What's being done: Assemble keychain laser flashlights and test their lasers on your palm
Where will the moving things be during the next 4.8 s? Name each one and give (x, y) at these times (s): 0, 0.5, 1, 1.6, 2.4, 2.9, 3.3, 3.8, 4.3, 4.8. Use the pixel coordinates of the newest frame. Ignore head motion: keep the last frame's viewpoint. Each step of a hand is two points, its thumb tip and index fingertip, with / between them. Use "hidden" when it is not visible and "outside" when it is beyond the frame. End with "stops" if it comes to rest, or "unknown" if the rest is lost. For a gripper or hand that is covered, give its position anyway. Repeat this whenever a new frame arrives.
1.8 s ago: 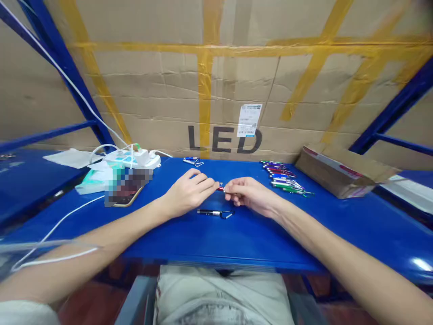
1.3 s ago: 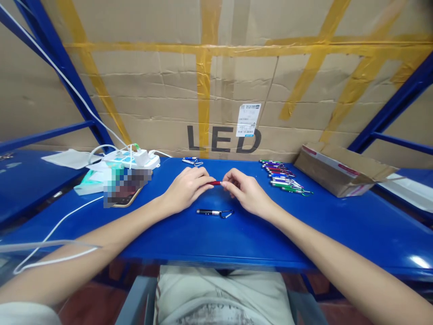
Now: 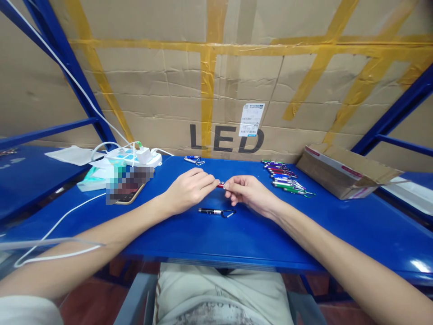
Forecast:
right hand: (222, 185)/(225, 189) (222, 184)/(225, 183) (226, 185)/(226, 190) (222, 186)/(226, 188) (244, 184)/(245, 186) (246, 189)/(246, 190) (245, 188)/(247, 190) (241, 187)/(234, 189) (247, 188)/(238, 186) (244, 188)/(242, 192)

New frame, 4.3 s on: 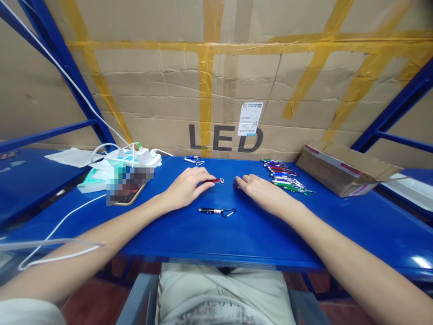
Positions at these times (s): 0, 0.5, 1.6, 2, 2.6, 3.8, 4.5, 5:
red keychain flashlight: (214, 181) (214, 183) (217, 186) (217, 184) (216, 180) (214, 200) stops
red carabiner clip: (236, 185) (237, 186) (227, 181) (227, 181) (230, 178) (229, 199) stops
left hand: (214, 183)/(219, 180) (214, 185)/(217, 182) (217, 190)/(224, 188) (217, 187)/(224, 185) (215, 183)/(221, 180) (214, 200)/(214, 200) (218, 203)/(217, 201) (211, 186)/(210, 188)
right hand: (247, 187)/(238, 185) (243, 187)/(242, 191) (230, 183)/(224, 183) (229, 183)/(225, 182) (232, 183)/(226, 178) (230, 198)/(234, 202) (234, 198)/(226, 198) (232, 190)/(230, 193)

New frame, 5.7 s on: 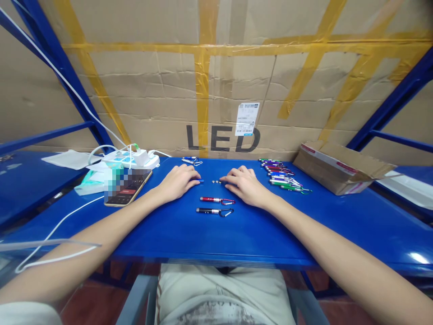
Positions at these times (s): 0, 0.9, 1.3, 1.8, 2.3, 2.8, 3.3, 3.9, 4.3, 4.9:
blue keychain flashlight: (198, 181) (208, 177) (209, 176) (211, 180) (215, 183) (215, 183) (214, 180) stops
silver button battery: (216, 182) (216, 182) (216, 182) hidden hidden hidden hidden (217, 182) (222, 184) (226, 181)
left hand: (201, 181)/(200, 180) (208, 179)/(214, 175) (209, 180)/(213, 176) (212, 185)/(216, 179) (214, 187)/(219, 181) (213, 187)/(219, 181) (214, 184)/(218, 179) (215, 181)/(213, 176) (214, 183)/(215, 179) (213, 184)/(215, 180)
right hand: (225, 184)/(219, 182) (226, 184)/(225, 187) (228, 183)/(229, 184) (223, 184)/(223, 183) (221, 184)/(221, 183) (220, 183)/(221, 184) (225, 177)/(224, 172) (224, 184)/(216, 184) (227, 185)/(224, 187) (227, 182)/(229, 183)

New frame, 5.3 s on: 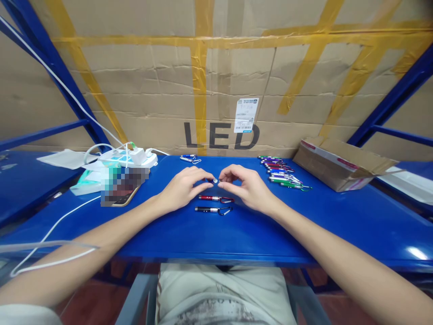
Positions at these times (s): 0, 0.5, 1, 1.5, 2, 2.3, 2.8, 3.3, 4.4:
blue keychain flashlight: (211, 181) (212, 182) (213, 182) (212, 182) (205, 173) (207, 175) (209, 176) (210, 180) (212, 182)
silver button battery: hidden hidden hidden hidden (211, 180) (213, 180) (223, 182) (220, 178) (217, 182)
left hand: (211, 185)/(214, 180) (213, 186)/(216, 181) (214, 186)/(217, 181) (213, 186)/(217, 182) (209, 173)/(206, 169) (210, 175)/(208, 170) (212, 181)/(213, 176) (213, 184)/(215, 181) (215, 185)/(215, 181)
right hand: (220, 183)/(220, 181) (217, 184)/(218, 184) (216, 185)/(218, 185) (217, 183)/(221, 180) (219, 183)/(209, 177) (219, 182)/(211, 182) (226, 182)/(227, 185) (222, 181)/(220, 178) (216, 183)/(219, 183)

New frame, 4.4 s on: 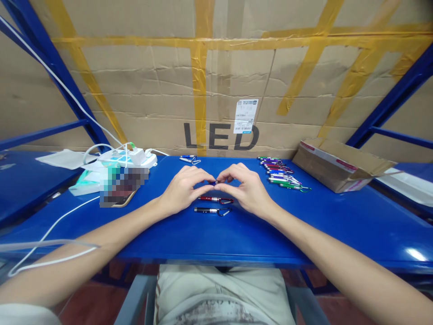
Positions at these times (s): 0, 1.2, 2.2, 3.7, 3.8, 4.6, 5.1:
blue keychain flashlight: (212, 182) (206, 175) (210, 179) (211, 185) stops
blue flashlight end cap: hidden hidden (226, 177) (218, 185) stops
left hand: (215, 186)/(214, 182) (210, 178)/(211, 175) (211, 182)/(212, 179) (211, 188)/(214, 183) (212, 188)/(213, 183) (209, 183)/(212, 178) (211, 186)/(212, 182)
right hand: (215, 184)/(218, 184) (235, 177)/(232, 179) (228, 177)/(229, 178) (219, 185)/(220, 189) (218, 186)/(220, 190) (218, 182)/(221, 184) (220, 185)/(218, 189)

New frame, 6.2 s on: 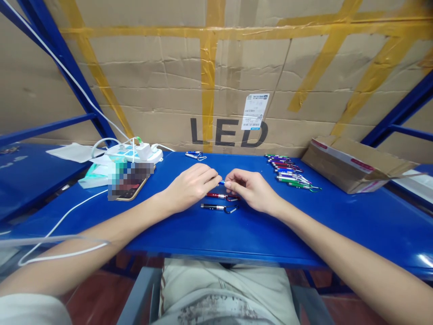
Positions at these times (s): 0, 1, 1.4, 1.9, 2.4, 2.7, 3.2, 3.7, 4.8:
blue carabiner clip: hidden hidden hidden hidden hidden (247, 176) (246, 176) (246, 180) (225, 174)
left hand: (216, 183)/(220, 182) (220, 184)/(220, 181) (220, 184)/(223, 181) (219, 181)/(222, 178) (219, 184)/(220, 180) (218, 180)/(219, 176) (218, 179)/(218, 175) (218, 181)/(221, 177) (223, 176)/(223, 174)
right hand: (224, 183)/(228, 188) (225, 184)/(227, 188) (225, 186)/(230, 189) (229, 179)/(226, 183) (227, 180)/(228, 185) (247, 165)/(243, 164) (248, 176)/(245, 176) (248, 180)/(249, 180) (225, 183)/(224, 184)

